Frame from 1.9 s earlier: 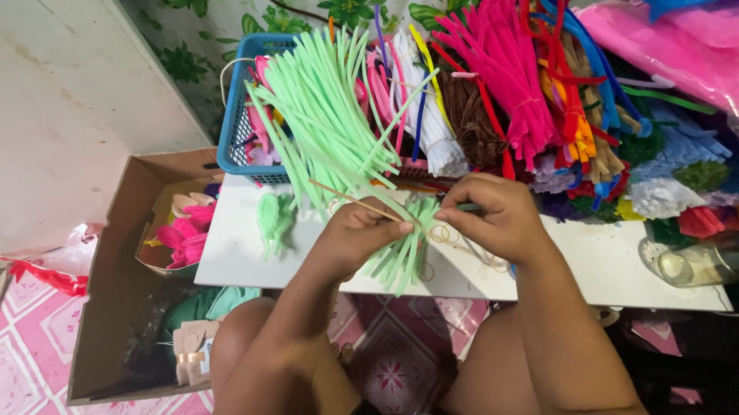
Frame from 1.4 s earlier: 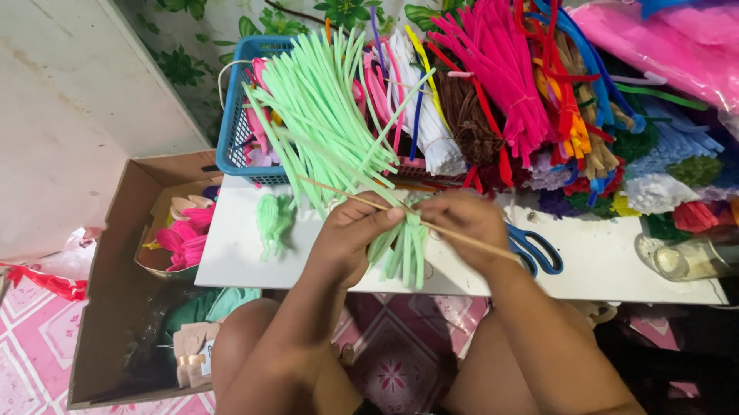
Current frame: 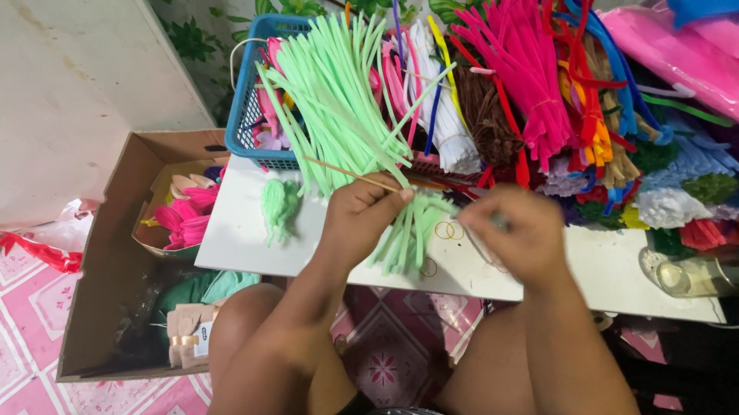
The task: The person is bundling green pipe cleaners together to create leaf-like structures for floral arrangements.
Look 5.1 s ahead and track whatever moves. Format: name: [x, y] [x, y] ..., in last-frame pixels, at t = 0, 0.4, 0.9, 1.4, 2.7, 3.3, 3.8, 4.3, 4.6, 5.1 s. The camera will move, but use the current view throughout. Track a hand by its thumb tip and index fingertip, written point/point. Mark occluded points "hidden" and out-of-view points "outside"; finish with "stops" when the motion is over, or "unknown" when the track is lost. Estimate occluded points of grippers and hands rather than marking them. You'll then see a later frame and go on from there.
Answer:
green pipe cleaner leaf bundle: [420, 214] [423, 216] [424, 214] [426, 221] [438, 230] [437, 219] [448, 230] [455, 253] [467, 272] [468, 251]
thin wooden skewer: [404, 193] [404, 201] [404, 198] [404, 204] [421, 206] [440, 194] hidden hidden hidden [450, 218]
left hand: [408, 193]/[405, 201] [408, 202]/[401, 207] [410, 199]/[402, 208] [414, 205]/[407, 215] [434, 212]/[428, 222] [420, 199]/[430, 189] [428, 223]/[432, 221] [437, 242]/[428, 244] [443, 246]/[447, 244] [439, 234]/[451, 232]
right hand: [458, 220]/[461, 221] [454, 199]/[459, 202] [460, 198]/[464, 203] [466, 217]/[469, 218] [472, 227]/[472, 217] [452, 212]/[442, 198] [466, 214]/[455, 208] [469, 240]/[465, 234] [482, 244]/[471, 250] [487, 232]/[476, 232]

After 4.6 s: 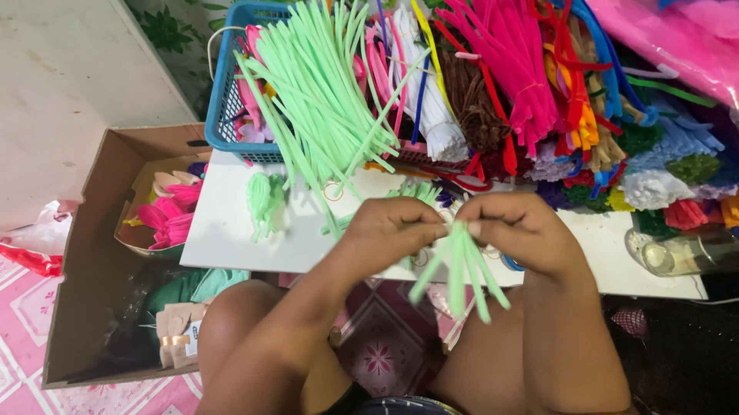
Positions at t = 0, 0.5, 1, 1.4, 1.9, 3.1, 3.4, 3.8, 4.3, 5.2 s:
green pipe cleaner leaf bundle: [458, 259] [459, 238] [459, 229] [459, 275] [468, 242] [450, 222] [445, 270] [451, 223] [447, 218] [458, 207]
thin wooden skewer: hidden [439, 205] [439, 204] [436, 208] [433, 214] [426, 194] [415, 253] hidden hidden [398, 195]
left hand: [434, 234]/[437, 232] [429, 223]/[441, 220] [432, 226]/[442, 223] [425, 226]/[429, 226] [430, 232]/[434, 230] [413, 222]/[419, 221] [410, 232]/[409, 236] [420, 219]/[423, 218] [421, 215]/[415, 220] [411, 205]/[409, 197]
right hand: [473, 231]/[461, 237] [478, 219]/[467, 219] [481, 213]/[468, 208] [472, 243]/[465, 248] [486, 223]/[476, 223] [474, 212]/[460, 207] [461, 247]/[450, 243] [479, 211]/[466, 208] [465, 212]/[462, 206] [466, 227]/[452, 224]

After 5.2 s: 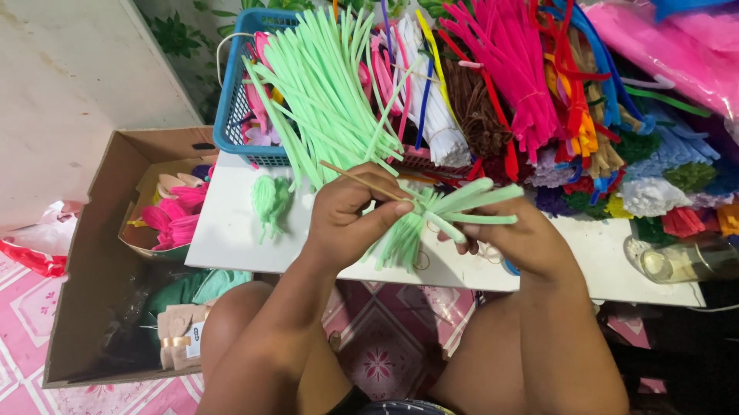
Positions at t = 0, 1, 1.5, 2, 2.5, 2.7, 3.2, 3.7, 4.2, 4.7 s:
green pipe cleaner leaf bundle: [456, 210] [401, 210] [410, 198] [419, 208] [409, 201] [406, 198] [465, 193] [478, 194] [490, 196] [477, 202]
thin wooden skewer: [398, 198] [425, 193] [415, 230] stops
long green pipe cleaner: hidden hidden [313, 196] [313, 196] [313, 196] [313, 196] [313, 196] [313, 204] [313, 214] [372, 92]
left hand: [411, 207]/[409, 200] [393, 190]/[392, 181] [387, 190]/[388, 178] [411, 205]/[412, 201] [383, 191]/[387, 180] [376, 182]/[379, 174] [365, 249]/[357, 203] [313, 222]/[316, 222] [278, 269]/[286, 266] [369, 103]/[357, 72]
right hand: [464, 230]/[450, 227] [458, 215]/[455, 200] [451, 216]/[450, 202] [429, 216]/[432, 205] [461, 202]/[457, 202] [486, 209]/[483, 209] [475, 197]/[468, 185] [486, 194]/[482, 186] [511, 194]/[503, 182] [490, 199]/[484, 191]

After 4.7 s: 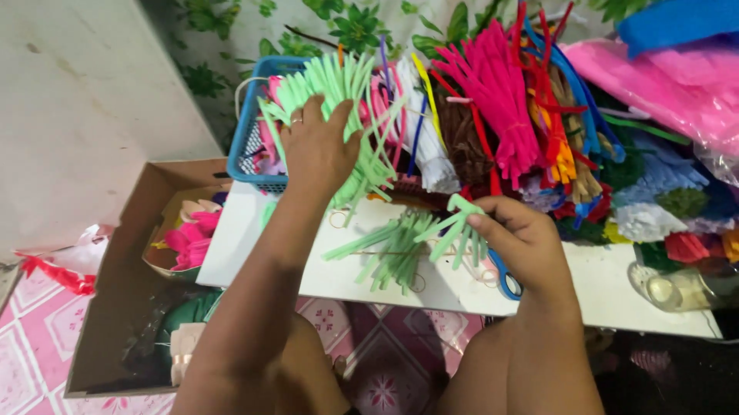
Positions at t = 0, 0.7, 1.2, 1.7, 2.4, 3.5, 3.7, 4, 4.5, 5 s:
green pipe cleaner leaf bundle: [458, 227] [455, 243] [424, 257] [410, 246] [405, 246] [416, 264] [421, 272] [406, 307] [403, 304] [398, 305]
long green pipe cleaner: [358, 129] [347, 156] stops
left hand: [364, 138]/[353, 112] [354, 261]/[352, 276] [415, 264]/[407, 267] [395, 251]/[382, 262] [403, 258]/[402, 239] [406, 279]/[402, 285] [412, 287]/[399, 294] [424, 301]/[438, 308] [420, 300]/[436, 310] [432, 302]/[430, 311]
right hand: [470, 225]/[465, 217] [472, 226]/[467, 227] [434, 247]/[436, 248] [420, 264]/[419, 272] [383, 278]/[375, 285] [435, 273]/[438, 278] [439, 271]/[423, 249] [449, 293]/[416, 269] [442, 294]/[416, 265] [432, 285]/[422, 273]

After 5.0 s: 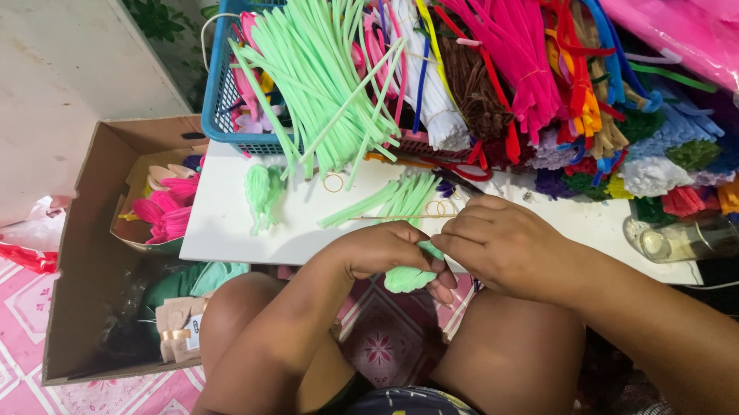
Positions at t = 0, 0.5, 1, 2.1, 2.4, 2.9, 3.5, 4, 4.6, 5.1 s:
green pipe cleaner leaf bundle: [410, 276] [408, 267] [410, 260] [454, 224] [445, 231] [447, 210] [436, 208] [426, 256] [439, 205] [432, 198]
left hand: [445, 270]/[442, 278] [433, 251]/[426, 256] [434, 243]/[433, 246] [439, 236]/[435, 249] [445, 241]/[431, 250] [436, 222]/[429, 236] [435, 207]/[428, 228] [441, 239]/[421, 255] [446, 205]/[461, 191] [433, 217]/[428, 212]
right hand: [453, 255]/[436, 240] [442, 245]/[439, 239] [443, 232]/[439, 228] [468, 242]/[475, 237] [452, 231]/[468, 229] [462, 229]/[468, 229] [455, 211]/[455, 207] [449, 221]/[452, 220] [458, 233]/[460, 233] [439, 235]/[447, 234]

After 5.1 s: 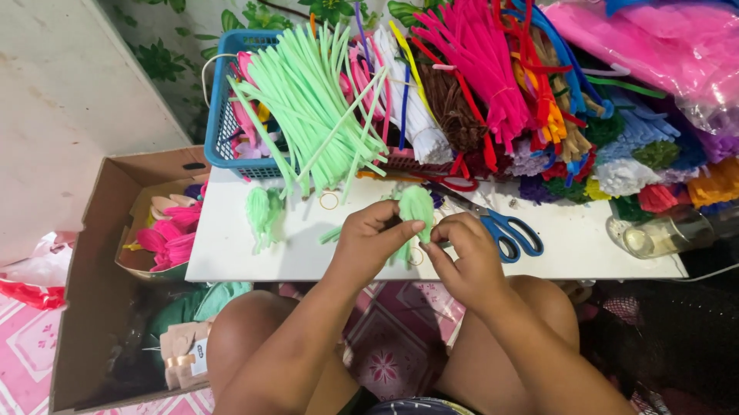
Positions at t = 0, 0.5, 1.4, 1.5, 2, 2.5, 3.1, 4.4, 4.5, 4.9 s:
green pipe cleaner leaf bundle: [416, 210] [428, 237] [417, 253] [416, 252] [412, 275] [409, 282] [403, 228] [263, 214] hidden hidden
long green pipe cleaner: [335, 129] [335, 129] [335, 129] [335, 129] [335, 129] [335, 129] [335, 129] [335, 129] [334, 123] [351, 140]
left hand: [417, 227]/[413, 222] [420, 245]/[424, 243] [407, 238]/[411, 232] [408, 236]/[410, 230] [413, 257]/[413, 258] [414, 260]/[407, 262] [405, 239]/[393, 244] [258, 175]/[252, 166] [305, 161]/[294, 142] [298, 207]/[299, 189]
right hand: [425, 244]/[432, 243] [439, 231]/[438, 223] [430, 229]/[427, 222] [429, 231]/[427, 222] [434, 243]/[425, 240] [426, 253]/[420, 250] [411, 249]/[419, 260] [359, 205]/[354, 203] [353, 210]/[348, 210] [334, 187]/[323, 170]

